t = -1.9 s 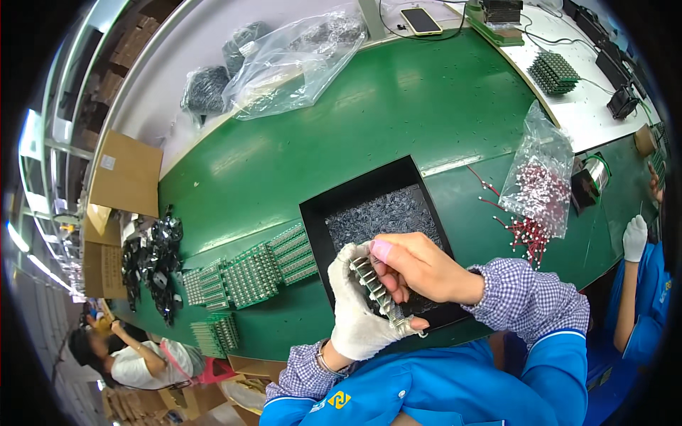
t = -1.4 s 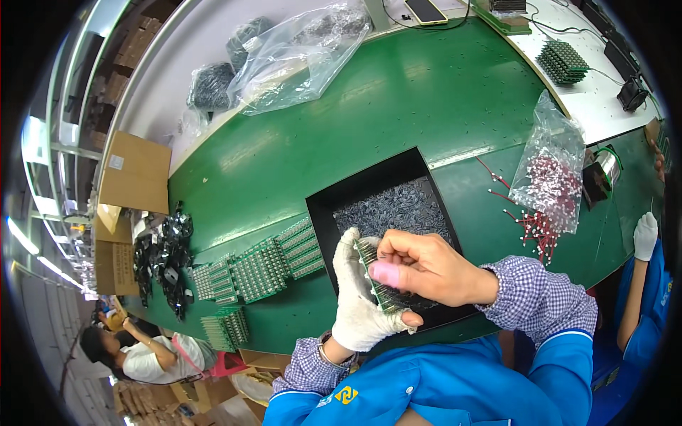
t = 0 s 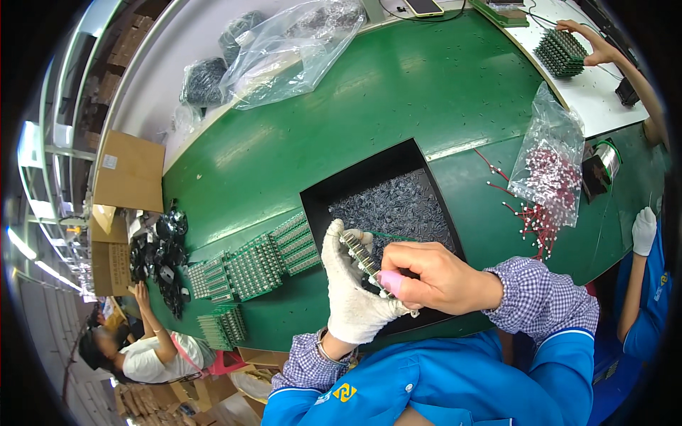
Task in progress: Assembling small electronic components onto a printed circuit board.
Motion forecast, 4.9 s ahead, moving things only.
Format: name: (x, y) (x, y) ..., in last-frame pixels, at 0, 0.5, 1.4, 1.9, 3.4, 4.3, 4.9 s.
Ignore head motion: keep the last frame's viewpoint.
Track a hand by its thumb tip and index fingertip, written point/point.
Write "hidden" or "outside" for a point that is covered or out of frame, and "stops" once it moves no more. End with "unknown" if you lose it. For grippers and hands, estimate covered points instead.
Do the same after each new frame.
green circuit board panel: (371, 267) (370, 273) (389, 268) (385, 267) (372, 277) (388, 279) (381, 279)
left hand: (419, 304)/(337, 224) (312, 242)/(381, 233) (350, 241)/(410, 233) (349, 242)/(408, 234) (343, 247)/(395, 248) (352, 246)/(397, 244) (357, 249)/(394, 240)
right hand: (390, 281)/(398, 287) (395, 280)/(402, 272) (391, 276)/(392, 270) (398, 274)/(394, 270) (404, 282)/(398, 267) (388, 286)/(391, 284) (384, 273)/(383, 275)

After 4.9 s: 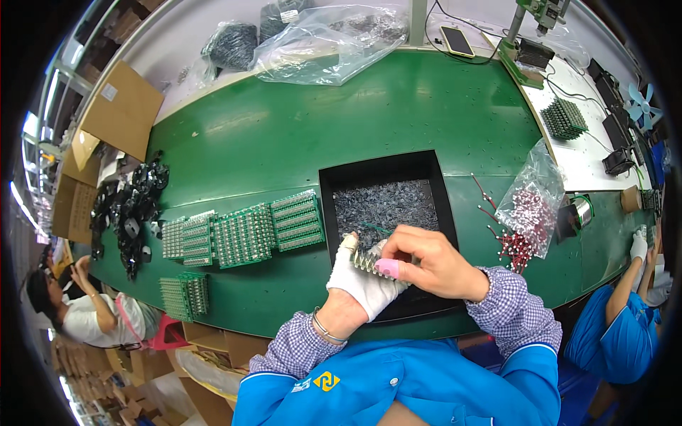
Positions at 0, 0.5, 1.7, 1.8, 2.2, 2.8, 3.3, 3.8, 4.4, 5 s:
green circuit board panel: (379, 266) (382, 269) (378, 264) (373, 266) (374, 274) (377, 276) (382, 282) stops
left hand: (358, 236)/(394, 234) (353, 237)/(390, 237) (333, 227)/(381, 231) (331, 224)/(384, 229) (327, 229)/(392, 226) (350, 231)/(393, 238) (361, 235)/(388, 234) (347, 229)/(400, 241) (350, 230)/(403, 241) (358, 225)/(403, 242)
right hand: (388, 259)/(385, 261) (383, 261)/(384, 261) (398, 279)/(393, 269) (400, 279)/(394, 271) (410, 279)/(406, 267) (382, 252)/(383, 247) (383, 253)/(384, 248) (397, 253)/(404, 248) (406, 251)/(407, 246) (399, 251)/(401, 247)

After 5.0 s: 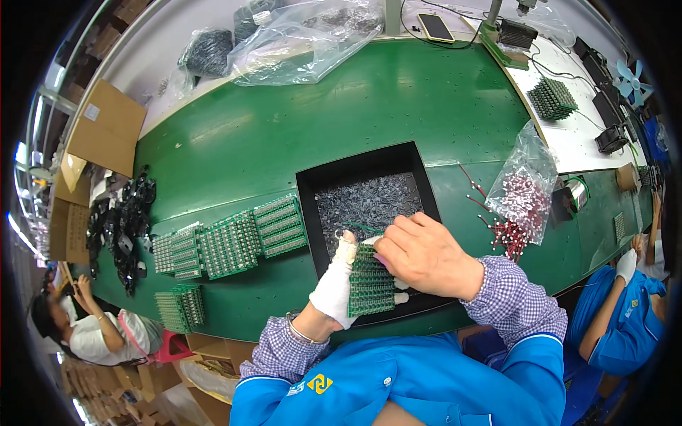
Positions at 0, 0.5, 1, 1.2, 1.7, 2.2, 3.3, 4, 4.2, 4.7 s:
green circuit board panel: (372, 279) (361, 263) (366, 268) stops
left hand: (341, 227)/(391, 240) (325, 211)/(385, 219) (330, 215)/(385, 225) (328, 214)/(387, 226) (328, 216)/(388, 233) (335, 217)/(394, 236) (337, 217)/(390, 229) (333, 217)/(391, 226) (340, 220)/(392, 231) (337, 217)/(387, 226)
right hand: (387, 251)/(387, 247) (400, 241)/(401, 238) (391, 238)/(390, 234) (394, 239)/(395, 234) (390, 236)/(392, 232) (388, 242)/(393, 236) (394, 256)/(394, 253) (390, 254)/(389, 246) stops

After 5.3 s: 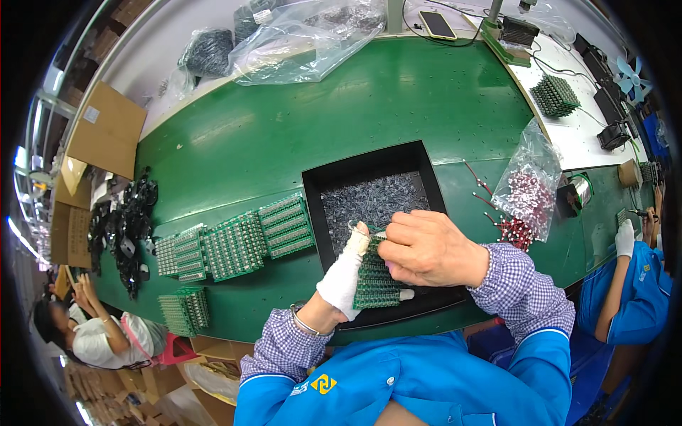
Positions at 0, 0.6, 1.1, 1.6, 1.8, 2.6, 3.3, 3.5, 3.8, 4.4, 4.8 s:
right hand: (393, 257)/(395, 254) (387, 256)/(392, 250) (380, 253)/(378, 246) (385, 251)/(387, 248) (373, 248)/(375, 241) (376, 256)/(377, 250) (375, 248)/(375, 246) (387, 246)/(388, 240) (375, 249)/(376, 245) (386, 252)/(387, 249) (388, 260)/(391, 254)

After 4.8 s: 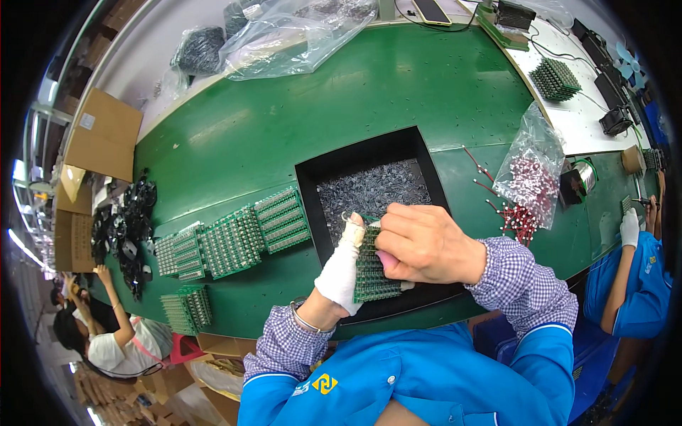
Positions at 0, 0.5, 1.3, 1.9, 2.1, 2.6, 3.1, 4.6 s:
left hand: (349, 216)/(390, 225) (338, 212)/(390, 217) (333, 212)/(386, 213) (337, 207)/(391, 212) (331, 209)/(387, 210) (335, 209)/(391, 216) (331, 206)/(389, 210) (328, 206)/(389, 209)
right hand: (385, 251)/(388, 245) (392, 249)/(395, 243) (390, 247)/(389, 240) (394, 246)/(396, 240) (399, 246)/(401, 239) (391, 241)/(389, 238) (397, 241)/(398, 236) (397, 251)/(400, 245)

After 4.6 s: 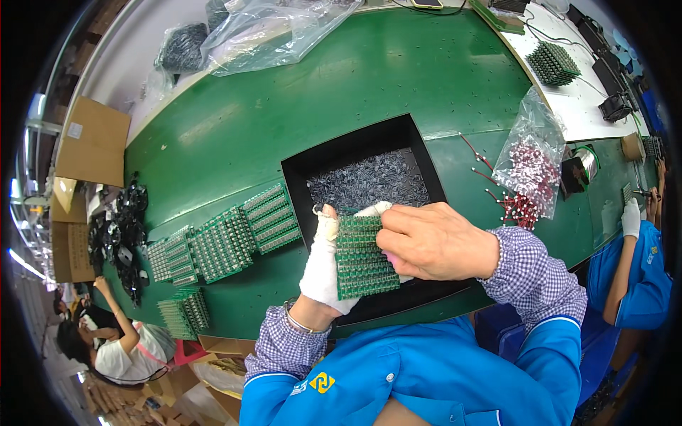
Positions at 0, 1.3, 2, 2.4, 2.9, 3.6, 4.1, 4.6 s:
left hand: (318, 203)/(383, 204) (317, 208)/(379, 204) (323, 206)/(384, 204) (333, 209)/(381, 211) (333, 202)/(380, 212) (328, 202)/(382, 201) (328, 205)/(380, 210) (317, 202)/(376, 203)
right hand: (393, 248)/(396, 242) (390, 252)/(388, 245) (387, 251)/(388, 244) (378, 255)/(377, 248) (374, 250)/(375, 243) (380, 262)/(380, 251) (364, 256)/(362, 249) (378, 254)/(377, 246)

